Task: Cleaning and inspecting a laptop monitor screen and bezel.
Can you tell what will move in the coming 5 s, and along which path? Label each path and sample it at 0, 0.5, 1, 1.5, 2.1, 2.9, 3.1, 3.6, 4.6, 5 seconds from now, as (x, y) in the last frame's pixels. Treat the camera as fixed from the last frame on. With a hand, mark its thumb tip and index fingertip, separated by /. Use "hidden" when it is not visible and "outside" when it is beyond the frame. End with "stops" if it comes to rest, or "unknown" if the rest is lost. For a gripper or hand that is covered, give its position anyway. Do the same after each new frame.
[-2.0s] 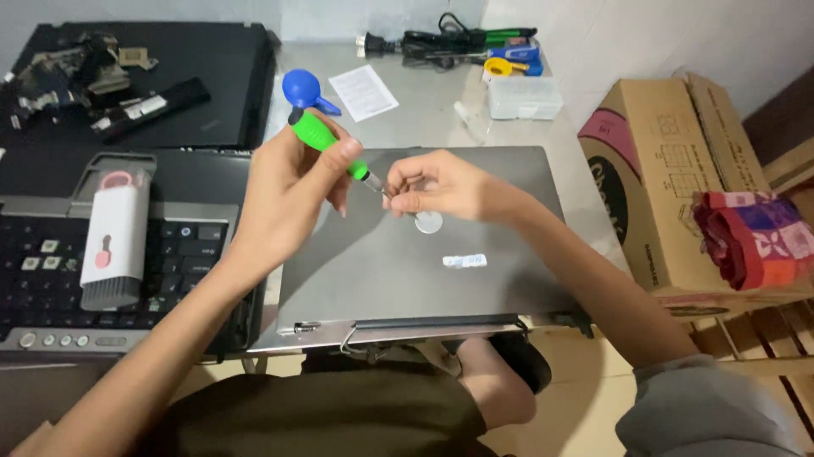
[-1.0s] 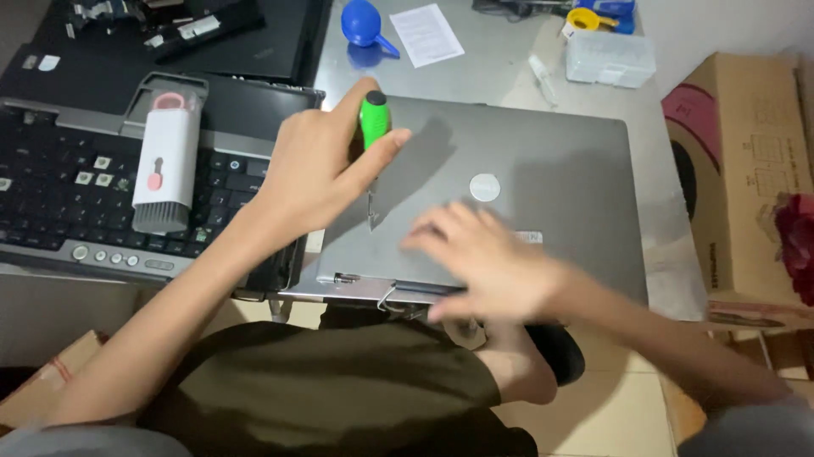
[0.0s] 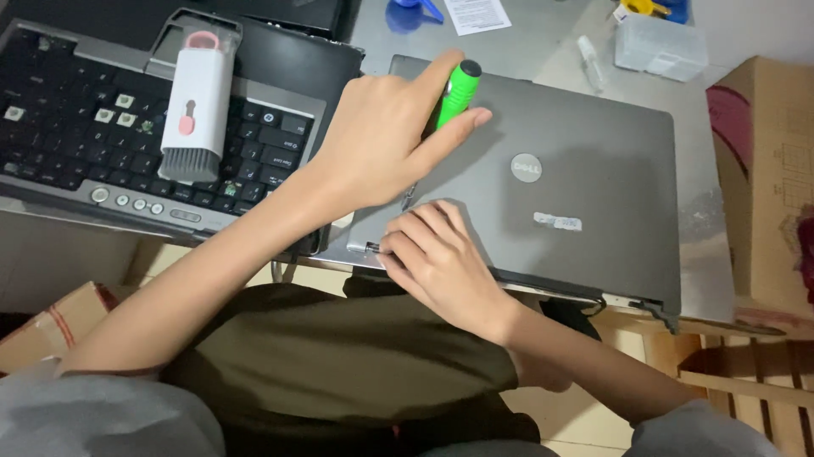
green-handled screwdriver: (444, 123) (439, 117) (448, 129) (447, 128) outside (484, 110) (479, 105) (433, 82) (451, 157) (434, 168)
Dell laptop screen assembly: (519, 182) (519, 182) (527, 184) (535, 232) outside (577, 209) (566, 204) (591, 184) stops
left hand: (483, 117)/(460, 68) (478, 111)/(453, 51) (484, 129)/(457, 85) (478, 131)/(441, 114) (402, 30)/outside (503, 97)/(486, 95) (502, 89)/(478, 92) (441, 47)/(437, 36) (489, 153)/(461, 143) (467, 165)/(439, 165)
right hand: (388, 262)/(391, 250) (399, 256)/(397, 245) (396, 294)/(390, 253) (489, 309)/(490, 268) outside (620, 286)/(614, 283) (598, 299)/(583, 316) (500, 313)/(510, 270) (513, 264)/(543, 267) (570, 223)/(537, 208)

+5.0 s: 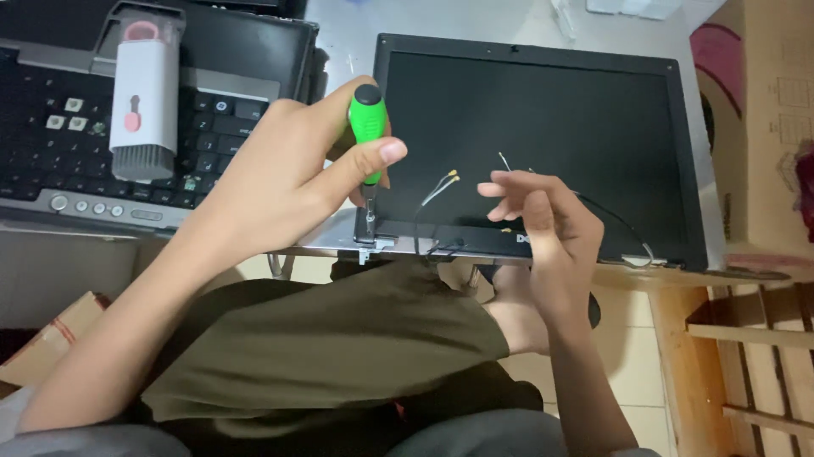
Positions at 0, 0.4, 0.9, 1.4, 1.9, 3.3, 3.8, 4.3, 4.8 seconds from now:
green-handled screwdriver: (369, 150) (372, 178) (372, 182) (357, 154) (352, 165) (375, 174) (365, 165) (378, 151) (366, 160)
left hand: (399, 144)/(378, 146) (396, 193)/(368, 177) (375, 157)/(361, 126) (380, 162)/(378, 146) (406, 156)/(341, 153) (398, 189)/(383, 159) (395, 179)/(361, 143) (394, 172)/(386, 140) (389, 170)/(366, 129)
right hand: (530, 192)/(499, 179) (394, 230)/(400, 160) (353, 209)/(383, 181) (362, 186)/(379, 175) (365, 193)/(373, 171) (382, 186)/(373, 177) (350, 206)/(379, 171) (354, 208)/(381, 159) (362, 245)/(375, 176)

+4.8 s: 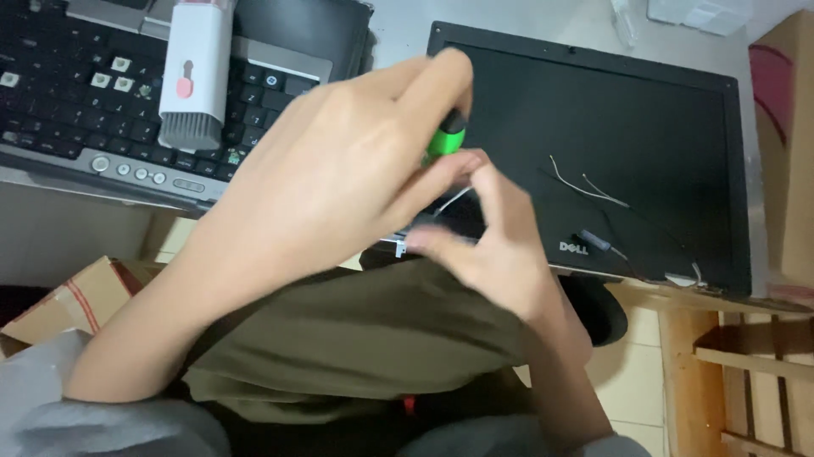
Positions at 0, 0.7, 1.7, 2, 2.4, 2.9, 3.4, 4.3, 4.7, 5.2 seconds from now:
green-handled screwdriver: (441, 149) (426, 137) (403, 117) (417, 88) (752, 223) (743, 229) (754, 221) (788, 238) outside (813, 244)
Dell laptop screen assembly: (580, 152) (580, 152) (580, 152) (566, 152) (557, 127) (612, 143) stops
left hand: (464, 162)/(448, 115) (464, 138)/(423, 93) (449, 155)/(415, 109) (481, 58)/(410, 42) (779, 233)/(761, 190) outside outside outside outside outside
right hand: (408, 235)/(430, 164) (397, 248)/(423, 196) (641, 258)/(693, 165) (666, 289)/(754, 239) (645, 280)/(711, 231) (703, 258)/(687, 233) (695, 257)/(661, 248) (692, 247)/(687, 240) (691, 253)/(712, 236) (716, 261)/(748, 241)

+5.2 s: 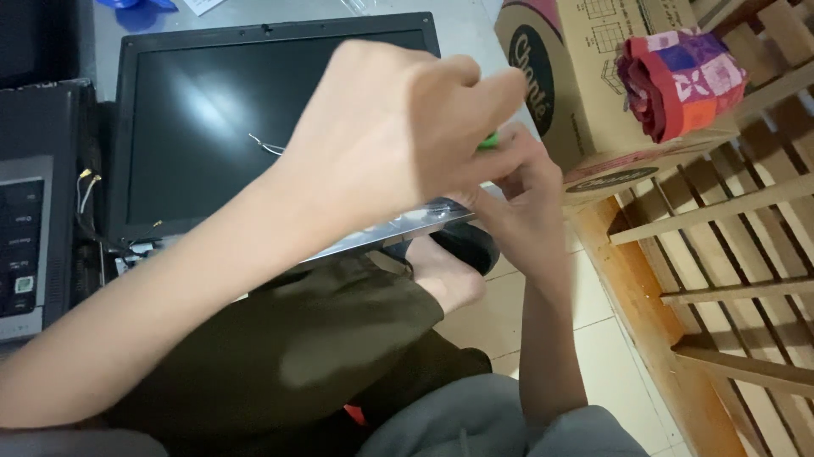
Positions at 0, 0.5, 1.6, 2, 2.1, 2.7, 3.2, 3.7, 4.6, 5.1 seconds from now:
green-handled screwdriver: (486, 142) hidden hidden hidden hidden (494, 139) (514, 120) (511, 135) (498, 140) (486, 150)
left hand: (517, 138)/(481, 101) (495, 127)/(501, 69) (520, 128)/(495, 91) (512, 131)/(493, 102) (515, 137)/(490, 104) (528, 155)/(519, 87) (510, 143)/(514, 101) (506, 162)/(534, 124) (523, 171)/(526, 111) (528, 158)/(516, 86)
right hand: (454, 186)/(471, 157) (459, 176)/(459, 153) (468, 163)/(489, 138) (464, 172)/(473, 157) (463, 169)/(474, 161) (476, 161)/(483, 149) (470, 159)/(477, 146) (470, 171)/(475, 157) (479, 165)/(484, 152) (472, 171)/(471, 168)

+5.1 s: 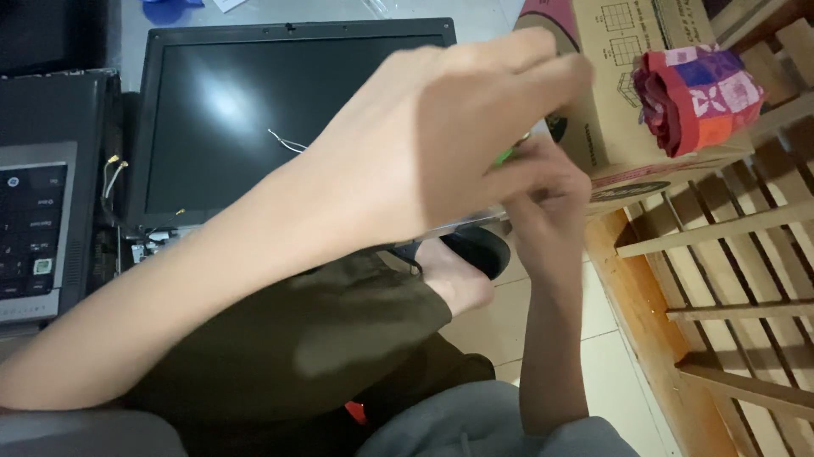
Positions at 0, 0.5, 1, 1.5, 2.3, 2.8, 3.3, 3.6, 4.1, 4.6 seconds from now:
green-handled screwdriver: (506, 155) (519, 148) (532, 141) (547, 133) (511, 148) (516, 158) (525, 137) (519, 136) (514, 153) (440, 14)
left hand: (552, 163)/(544, 92) (531, 158)/(542, 109) (543, 145)/(518, 104) (553, 141)/(552, 60) (520, 150)/(543, 130) (525, 154)/(548, 106) (520, 145)/(536, 107) (553, 162)/(552, 99) (562, 194)/(533, 133) outside
right hand: (489, 176)/(488, 173) (488, 175)/(486, 170) (498, 173)/(496, 155) (497, 179)/(514, 164) (496, 172)/(509, 131) (501, 169)/(486, 134) (506, 165)/(488, 151) (495, 168)/(494, 162) (497, 169)/(497, 155) (484, 181)/(482, 163)

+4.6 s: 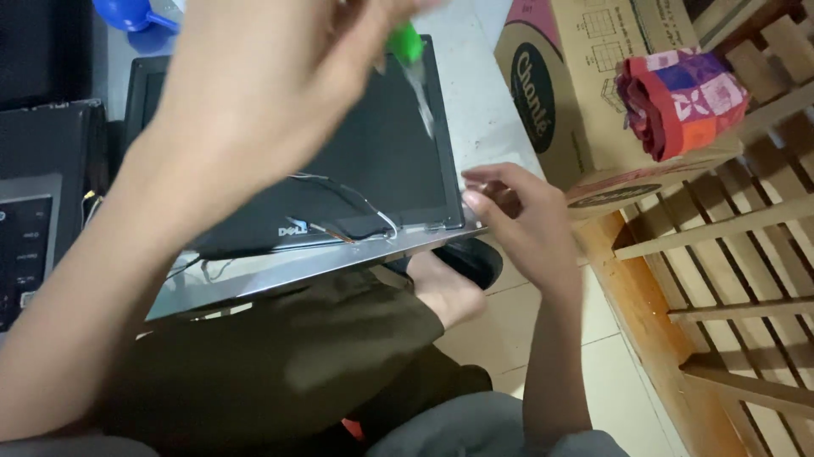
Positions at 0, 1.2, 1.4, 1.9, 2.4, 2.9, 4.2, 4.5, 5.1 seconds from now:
green-handled screwdriver: (404, 46) hidden hidden outside (107, 249) (410, 117) (503, 83) (521, 63) (496, 93)
Dell laptop screen assembly: (293, 150) (314, 113) (320, 123) (322, 121) (381, 66) (334, 42) outside outside outside
right hand: (468, 193)/(466, 176) (449, 49)/(477, 32) (451, 41)/(493, 21) (489, 31)/(483, 52) outside/(561, 16) (542, 6)/(558, 7) outside/(520, 26) (508, 10)/(518, 38) (511, 14)/(517, 43)

